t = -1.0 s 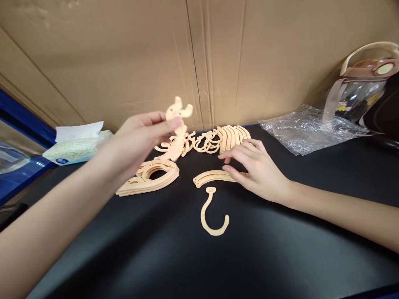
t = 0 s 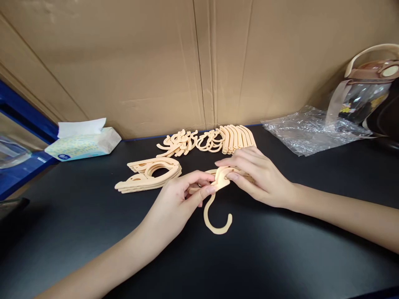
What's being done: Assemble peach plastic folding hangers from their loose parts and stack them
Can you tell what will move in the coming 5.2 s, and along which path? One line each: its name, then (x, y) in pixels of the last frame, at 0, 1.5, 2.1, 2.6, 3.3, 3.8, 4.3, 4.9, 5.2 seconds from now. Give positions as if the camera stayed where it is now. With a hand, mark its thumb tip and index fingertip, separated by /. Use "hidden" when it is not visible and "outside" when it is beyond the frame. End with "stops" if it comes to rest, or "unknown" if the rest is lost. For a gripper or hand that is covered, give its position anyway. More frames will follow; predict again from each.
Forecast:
peach notched hanger end piece: (219, 179) (261, 205) (263, 200) (262, 204) stops
peach notched hanger end piece: (221, 183) (262, 210) (275, 228) (273, 226) (280, 217) (269, 207) (263, 203) stops
left hand: (220, 186)/(221, 185) (268, 281)/(260, 232) (260, 271)/(257, 224) (259, 268)/(256, 225) (252, 259)/(266, 247) (252, 259)/(257, 220) (249, 254)/(252, 211) (244, 246)/(251, 212) (244, 249)/(252, 212)
right hand: (229, 174)/(219, 169) (243, 200)/(261, 187) (269, 202)/(276, 200) (293, 227)/(301, 220) (284, 208)/(299, 200) (284, 210)/(296, 194) (276, 203)/(283, 191) (273, 201)/(283, 193) (272, 207)/(280, 190)

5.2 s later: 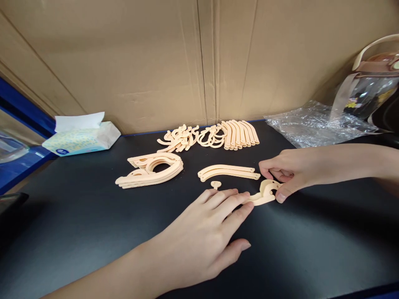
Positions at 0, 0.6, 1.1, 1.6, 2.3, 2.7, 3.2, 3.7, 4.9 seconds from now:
peach hanger hook: (216, 184) (216, 184) (216, 184) (208, 220) (251, 130) (240, 145) (246, 144) (242, 152) (236, 157)
peach curved hanger arm: (228, 173) (228, 173) (228, 173) (215, 177) (216, 178) (200, 193) (210, 213) (210, 212) (202, 185)
peach notched hanger end piece: (264, 197) (257, 217) stops
left hand: (248, 244)/(256, 207) (204, 173)/(216, 166) (206, 173)/(204, 174) (212, 179)/(207, 179) (199, 155)/(193, 161) (203, 153)/(208, 167) (231, 213)/(240, 195) (231, 214)/(235, 202) (221, 190)/(219, 190)
right hand: (276, 202)/(285, 185) (242, 187)/(243, 186) (227, 204)/(207, 198) (223, 198)/(219, 198) (247, 144)/(251, 151) (237, 157)/(241, 162) (242, 157)/(248, 161) (237, 168)/(244, 169) (233, 172)/(239, 178)

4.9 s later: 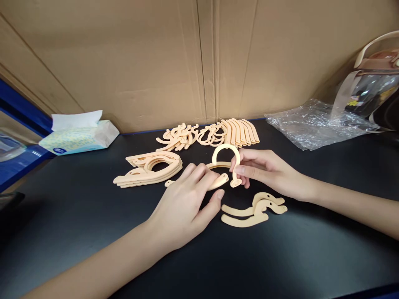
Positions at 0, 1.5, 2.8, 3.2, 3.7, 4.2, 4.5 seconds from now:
peach hanger hook: (235, 155) (233, 159) (235, 157) (235, 157) (235, 157) (235, 164) (233, 159)
peach curved hanger arm: (201, 184) (204, 190) (200, 193) (199, 193) (198, 193) stops
left hand: (220, 190)/(218, 190) (224, 195)/(222, 199) (223, 197)/(224, 189) (223, 197)/(224, 188) (223, 197)/(225, 188) (219, 194)/(219, 191) (219, 193)/(220, 191)
right hand: (233, 171)/(239, 177) (233, 172)/(230, 167) (233, 169)/(237, 168) (232, 171)/(237, 169) (231, 169)/(238, 170) (228, 181)/(239, 180) (231, 172)/(224, 162)

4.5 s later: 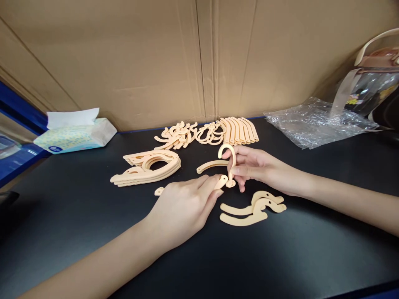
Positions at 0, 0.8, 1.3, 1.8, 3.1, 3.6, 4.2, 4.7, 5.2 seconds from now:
peach hanger hook: (233, 158) (234, 162) (234, 159) (234, 156) (238, 154) (239, 154) (239, 155) (240, 156) (242, 154)
left hand: (218, 192)/(219, 190) (225, 198)/(226, 194) (223, 197)/(226, 189) (222, 196)/(224, 189) (221, 195)/(223, 183) (221, 195)/(224, 184) (221, 194)/(224, 183) (221, 194)/(223, 186) (216, 194)/(223, 181)
right hand: (230, 171)/(223, 161) (234, 170)/(220, 159) (231, 169)/(226, 163) (231, 169)/(228, 162) (231, 172)/(240, 167) (232, 173)/(242, 168) (233, 171)/(240, 168) (234, 179)/(241, 172) (232, 177)/(242, 170)

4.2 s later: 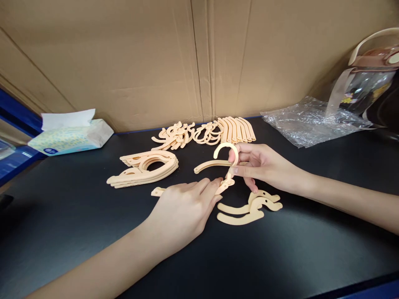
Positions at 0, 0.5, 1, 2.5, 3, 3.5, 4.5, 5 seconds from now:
peach hanger hook: (235, 154) (235, 156) (238, 153) (204, 152) stops
peach curved hanger arm: (195, 195) (195, 195) (193, 197) (184, 206) (184, 205) (180, 207) stops
peach curved hanger arm: (218, 164) (218, 164) (218, 164) (231, 166) (235, 174) (235, 179) (229, 173) (228, 177)
left hand: (217, 194)/(221, 183) (217, 194)/(220, 185) (213, 194)/(220, 180) (209, 173)/(207, 180) (206, 169)/(211, 175) (204, 168)/(213, 177) (209, 168)/(216, 173) (211, 173)/(215, 180)
right hand: (229, 170)/(236, 167) (230, 178)/(237, 172) (228, 177)/(238, 170) (242, 163)/(224, 168) (236, 163)/(223, 166) (225, 184)/(236, 180) (227, 176)/(221, 171) (229, 178)/(219, 172)

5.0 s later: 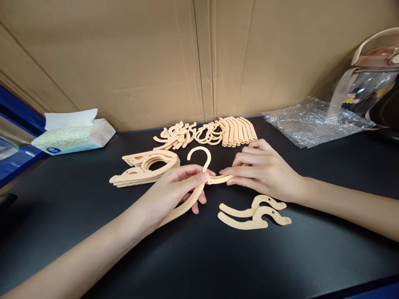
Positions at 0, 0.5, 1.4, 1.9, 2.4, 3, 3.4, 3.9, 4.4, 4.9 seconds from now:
peach hanger hook: (207, 154) (207, 152) (212, 151) (212, 154) (211, 156) (215, 158) stops
peach curved hanger arm: (184, 208) (184, 206) (186, 204) (186, 204) (187, 204) (191, 204) (193, 205) (193, 205) (201, 200) (211, 197)
peach curved hanger arm: (231, 177) (230, 178) (233, 177) (235, 175) (233, 172) (228, 158) (224, 157) stops
left hand: (214, 173)/(217, 180) (212, 173)/(218, 177) (217, 177)/(220, 174) (216, 178)/(220, 186) (218, 178)/(211, 193) (221, 184)/(216, 196) (221, 190)/(219, 195) (224, 188)/(221, 196) (223, 190)/(219, 199) (227, 192)/(220, 204)
right hand: (231, 178)/(221, 172) (230, 183)/(221, 175) (229, 183)/(223, 178) (228, 184)/(230, 182) (229, 181)/(229, 175) (230, 173)/(224, 171) (231, 175)/(222, 172) (230, 181)/(218, 173) (230, 185)/(217, 173) (228, 179)/(223, 175)

